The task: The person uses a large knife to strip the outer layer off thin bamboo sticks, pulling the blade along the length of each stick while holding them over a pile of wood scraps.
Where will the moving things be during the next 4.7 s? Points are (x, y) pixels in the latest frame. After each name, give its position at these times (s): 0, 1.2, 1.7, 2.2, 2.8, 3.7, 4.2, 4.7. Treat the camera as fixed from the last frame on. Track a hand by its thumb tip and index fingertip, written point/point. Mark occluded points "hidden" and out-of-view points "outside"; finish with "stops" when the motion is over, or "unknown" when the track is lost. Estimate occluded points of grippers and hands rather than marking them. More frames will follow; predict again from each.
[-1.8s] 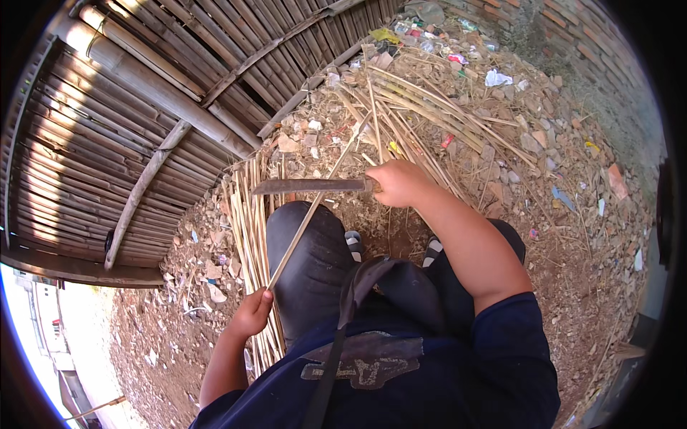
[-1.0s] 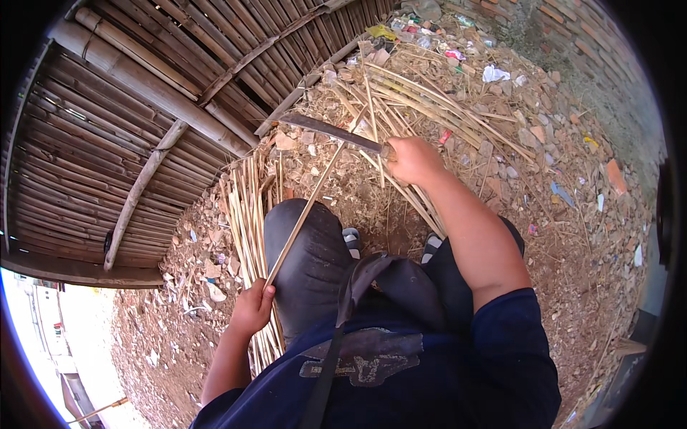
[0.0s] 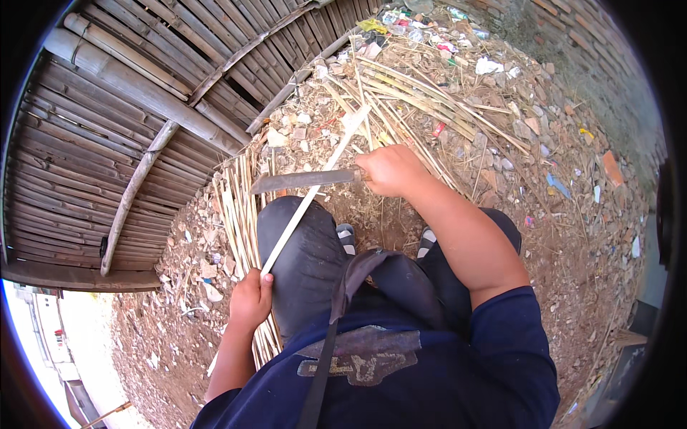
large knife with wooden handle: (319, 178) (346, 136) (332, 148) (321, 163) (351, 123) (352, 104) (322, 171) (318, 163)
left hand: (268, 275)/(260, 284) (269, 266)/(262, 268) (269, 268)/(261, 268) (268, 267)/(261, 271) (268, 266)/(261, 270) (269, 270)/(260, 272) (270, 276)/(267, 287) (268, 275)/(265, 289)
right hand: (375, 179)/(372, 169) (396, 158)/(393, 152) (387, 164)/(385, 157) (377, 170)/(377, 162) (395, 156)/(391, 145) (402, 142)/(403, 132) (379, 178)/(374, 166) (370, 179)/(368, 166)

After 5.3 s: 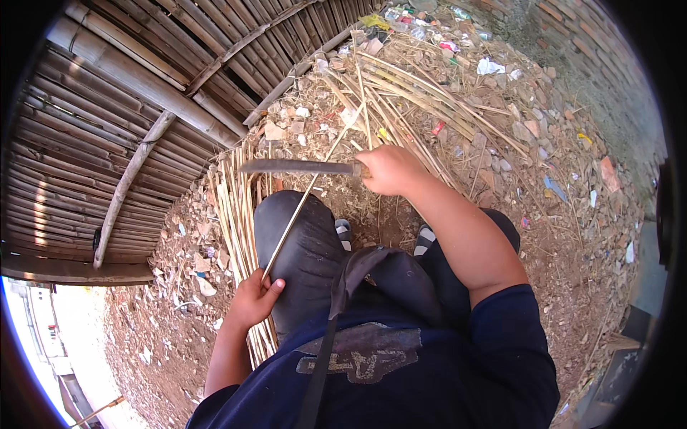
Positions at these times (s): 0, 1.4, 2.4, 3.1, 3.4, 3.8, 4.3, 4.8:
large knife with wooden handle: (313, 167) (305, 172) (306, 174) (318, 146) (297, 183) (308, 165) (310, 166) (303, 187)
left hand: (282, 280)/(266, 290) (274, 273)/(267, 283) (272, 270)/(267, 280) unknown
right hand: (373, 178)/(368, 167) (364, 188)/(358, 177) (366, 187)/(360, 178) (373, 171)/(368, 164) (362, 185)/(357, 175) (366, 178)/(362, 169) (370, 169)/(367, 161) (366, 180)/(357, 174)

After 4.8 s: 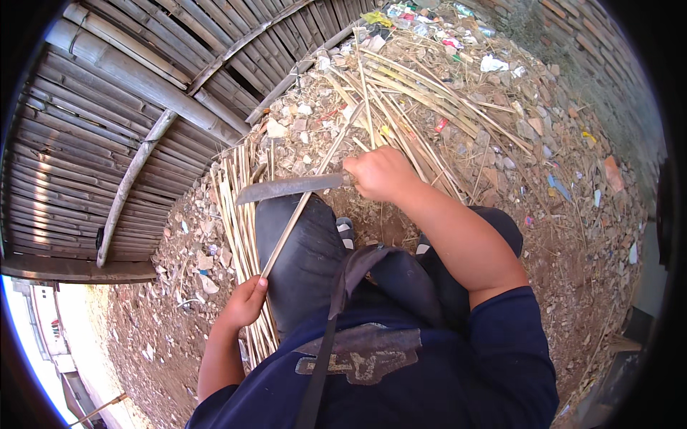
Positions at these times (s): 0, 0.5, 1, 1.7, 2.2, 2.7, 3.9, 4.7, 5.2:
large knife with wooden handle: (305, 184) (335, 137) (343, 143) (344, 139) (306, 188) (346, 126) (305, 179) (352, 107) (307, 182)
thin bamboo strip: (308, 193) (309, 193) (314, 197) (315, 199) (312, 195) (317, 194) (297, 192) (312, 210) (315, 197)
left hand: (264, 280)/(264, 296) (268, 288)/(271, 305) (267, 282)/(265, 296) (268, 283)/(265, 297) (266, 286)/(267, 300) (268, 285)/(264, 299) (259, 292)/(258, 303) (261, 298)/(259, 316) (269, 293)/(264, 302)
right hand: (368, 178)/(359, 172) (389, 159)/(387, 149) (398, 153)/(394, 149) (398, 155)/(396, 148) (367, 185)/(360, 177) (400, 153)/(397, 144) (375, 174)/(368, 166) (398, 146)/(399, 136) (374, 181)/(363, 168)

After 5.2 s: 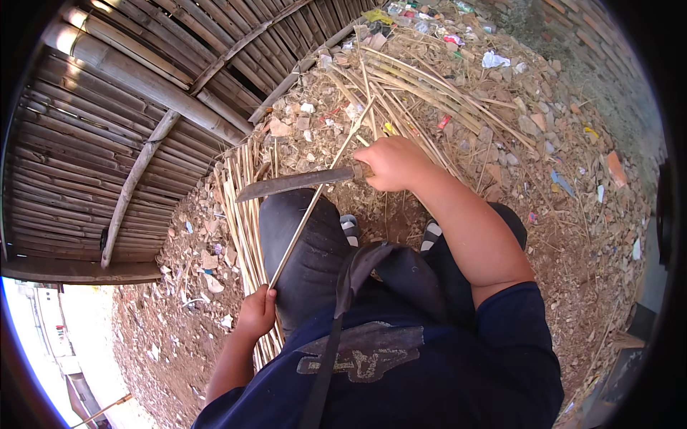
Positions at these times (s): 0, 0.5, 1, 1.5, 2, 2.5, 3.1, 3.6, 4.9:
large knife with wooden handle: (309, 179) (328, 148) (336, 127) (336, 122) (336, 123) (337, 130) (357, 94) (359, 68) (331, 138)
thin bamboo strip: (318, 194) (321, 190) (317, 187) (310, 186) (303, 183) (307, 188) (324, 199) (318, 191) (322, 192)
left hand: (274, 291)/(268, 300) (274, 288)/(268, 294) (273, 282)/(267, 288) (271, 281)/(265, 287) (269, 282)/(263, 288) (263, 285)/(258, 292) (268, 295)/(266, 310) (272, 291)/(274, 309) (276, 279)/(269, 288)
right hand: (376, 177)/(365, 165) (392, 163)/(385, 151) (391, 150)/(391, 145) (391, 146)/(389, 138) (392, 146)/(388, 131) (394, 149)/(390, 139) (405, 135)/(403, 122) (400, 122)/(405, 102) (381, 161)/(373, 148)

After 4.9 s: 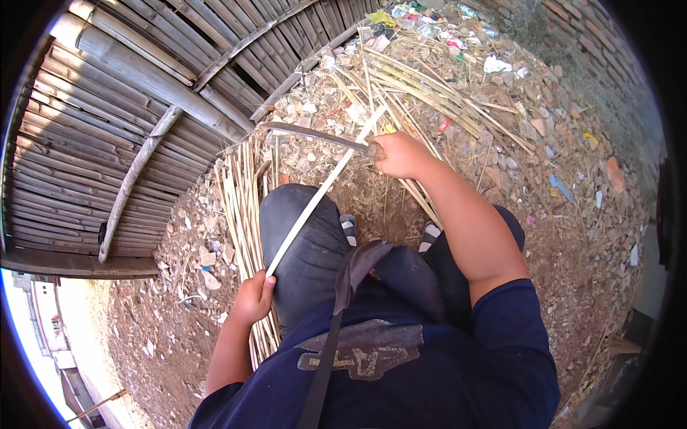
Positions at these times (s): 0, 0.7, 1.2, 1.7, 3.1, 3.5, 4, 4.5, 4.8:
large knife with wooden handle: (331, 138) (309, 188) (319, 151) (327, 149) (309, 164) (303, 187) (322, 153) (326, 140) (304, 183)
right hand: (380, 162)/(372, 148) (374, 188)/(365, 175) (375, 178)/(372, 170) (386, 170)/(380, 161) (373, 182)/(364, 165) (368, 190)/(360, 180) (379, 177)/(370, 164) (378, 168)/(373, 157) (365, 193)/(354, 180)

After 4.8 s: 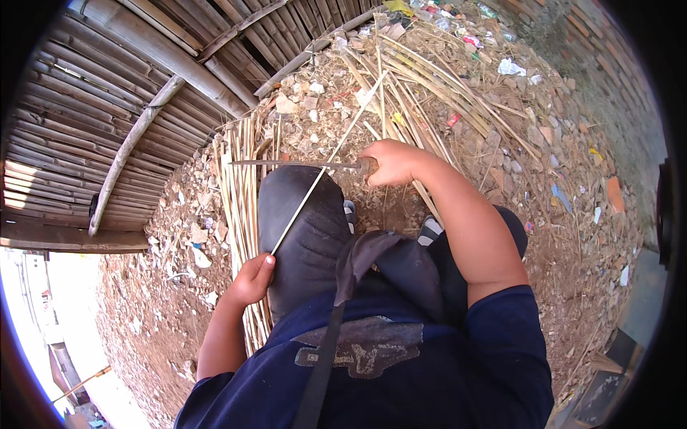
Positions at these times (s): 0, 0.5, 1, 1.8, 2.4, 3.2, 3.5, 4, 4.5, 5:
large knife with wooden handle: (309, 164) (310, 155) (309, 165) (317, 147) (354, 106) (324, 145) (350, 106) (341, 119) (333, 128) (339, 126)
right hand: (372, 180)/(362, 166) (373, 174)/(364, 165) (376, 179)/(367, 161) (381, 169)/(378, 160) (404, 149)/(402, 144) (388, 158)/(387, 150) (403, 142)/(401, 132) (400, 151)/(394, 138) stops

